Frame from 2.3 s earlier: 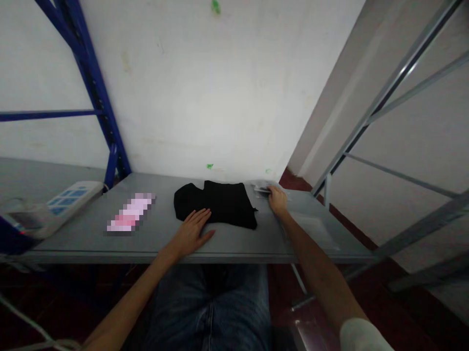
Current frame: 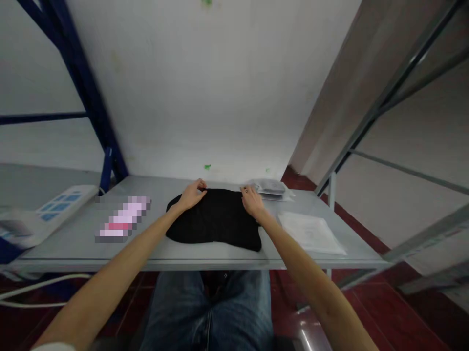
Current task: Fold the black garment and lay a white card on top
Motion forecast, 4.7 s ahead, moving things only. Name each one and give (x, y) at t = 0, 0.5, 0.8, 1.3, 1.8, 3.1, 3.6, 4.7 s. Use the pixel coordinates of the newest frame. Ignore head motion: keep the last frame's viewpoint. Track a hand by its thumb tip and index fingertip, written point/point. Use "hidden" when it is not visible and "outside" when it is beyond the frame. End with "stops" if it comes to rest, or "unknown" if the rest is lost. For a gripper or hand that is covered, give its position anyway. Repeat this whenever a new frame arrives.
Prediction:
black garment: (218, 216) (217, 217) (218, 228) (213, 229) (213, 229) (214, 228) (214, 227) (235, 216)
left hand: (206, 192)/(206, 188) (206, 195)/(205, 187) (204, 226)/(209, 212) (185, 195)/(183, 194) (177, 212)/(183, 207) (174, 212)/(176, 205) (177, 207)/(169, 202) (236, 202)/(229, 195)
right hand: (245, 197)/(240, 189) (253, 204)/(249, 201) (257, 230)/(253, 224) (252, 231)/(248, 223) (258, 235)/(254, 225) (260, 220)/(258, 221) (256, 208)/(252, 203) (221, 230)/(224, 217)

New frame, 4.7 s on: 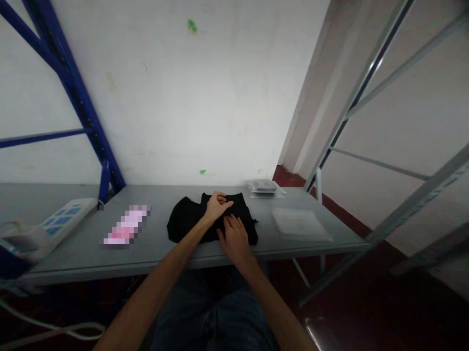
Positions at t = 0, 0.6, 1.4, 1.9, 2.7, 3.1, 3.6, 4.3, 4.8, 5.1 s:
black garment: (232, 214) (219, 220) (230, 212) (231, 215) (235, 214) (224, 215) (224, 214) stops
left hand: (232, 202)/(225, 196) (201, 223)/(205, 216) (223, 211)/(231, 203) (232, 224)/(225, 210) (227, 221)/(230, 214) (213, 222)/(216, 215) (221, 218)/(224, 202) (230, 224)/(229, 208) (229, 221)/(226, 204) (218, 225)/(214, 206)
right hand: (220, 228)/(222, 217) (212, 220)/(218, 209) (239, 219)/(239, 206) (239, 204)/(244, 207) (246, 213)/(248, 207) (233, 214)/(233, 203) (232, 215)/(228, 205) (283, 233)/(288, 222) (276, 235)/(278, 228) (279, 235)/(275, 225)

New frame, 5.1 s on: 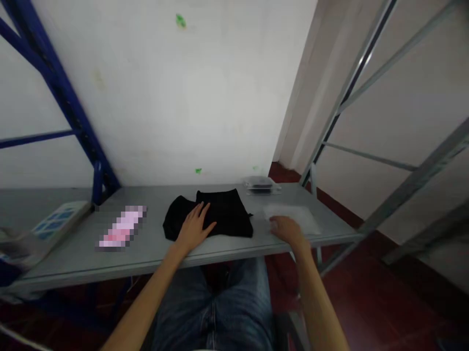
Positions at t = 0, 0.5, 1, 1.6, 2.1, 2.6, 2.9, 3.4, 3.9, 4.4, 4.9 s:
translucent white packaging bag: (291, 217) (285, 215) (284, 214) (234, 205) (216, 207) (211, 205) (208, 208) (205, 210) (221, 207) (215, 207) (211, 201)
left hand: (215, 222)/(210, 204) (207, 221)/(208, 216) (208, 221)/(209, 216) (214, 229)/(215, 213) (195, 216)/(196, 213) (198, 214)/(186, 202) (208, 223)/(209, 211) (207, 223)/(208, 220) (205, 222)/(205, 218) (206, 224)/(208, 224) (202, 218)/(204, 218)
right hand: (275, 229)/(270, 220) (271, 228)/(268, 220) (275, 223)/(271, 222) (234, 213)/(230, 212) (248, 216)/(244, 208) (240, 216)/(236, 216) (226, 218)/(225, 219) (225, 219)/(225, 221) (248, 208)/(245, 206) (226, 218)/(222, 218) (217, 213)/(210, 207)

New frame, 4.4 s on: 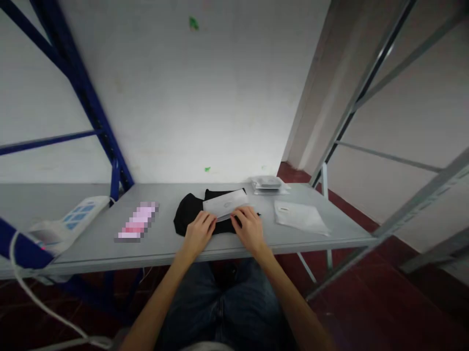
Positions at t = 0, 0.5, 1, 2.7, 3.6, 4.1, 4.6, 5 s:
black garment: hidden hidden hidden (230, 205) (227, 207) (221, 207) (217, 206) (218, 204)
translucent white packaging bag: (226, 204) (222, 198) (209, 195) (206, 198) (210, 198) (211, 199) (214, 199) (215, 200)
left hand: (216, 221)/(217, 221) (212, 215)/(214, 215) (208, 206)/(208, 205) (202, 208)/(205, 200) (211, 213)/(216, 203) (212, 215)/(220, 204) (213, 214)/(213, 206) (208, 211)/(212, 208)
right hand: (235, 216)/(232, 216) (227, 210)/(220, 205) (213, 205)/(216, 191) (227, 203)/(233, 205) (231, 202)/(231, 200) (216, 203)/(217, 199) (219, 210)/(217, 208) (235, 210)/(230, 204)

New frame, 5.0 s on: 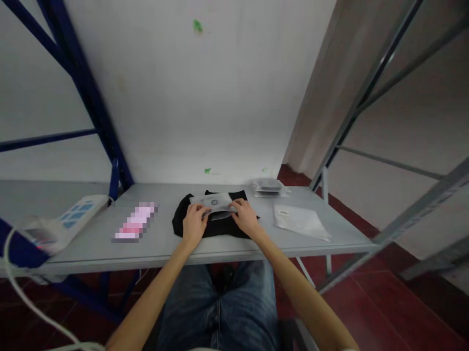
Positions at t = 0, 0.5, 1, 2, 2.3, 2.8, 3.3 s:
black garment: (217, 206) (218, 206) (215, 205) (214, 203) (221, 204) (223, 204) (221, 196)
pile of black garments: (216, 224) (216, 224) (216, 224) (216, 224) (216, 224) (220, 221) (215, 212)
left hand: (207, 213)/(211, 210) (208, 216)/(209, 211) (199, 211)/(195, 206) (193, 206)/(191, 202) (200, 209)/(200, 202) (206, 212)/(207, 207) (207, 210)/(206, 201)
right hand: (234, 212)/(229, 206) (237, 211)/(232, 211) (230, 213)/(226, 209) (233, 213)/(231, 213) (245, 213)/(243, 213) (245, 215)/(244, 212) (243, 208)/(241, 204)

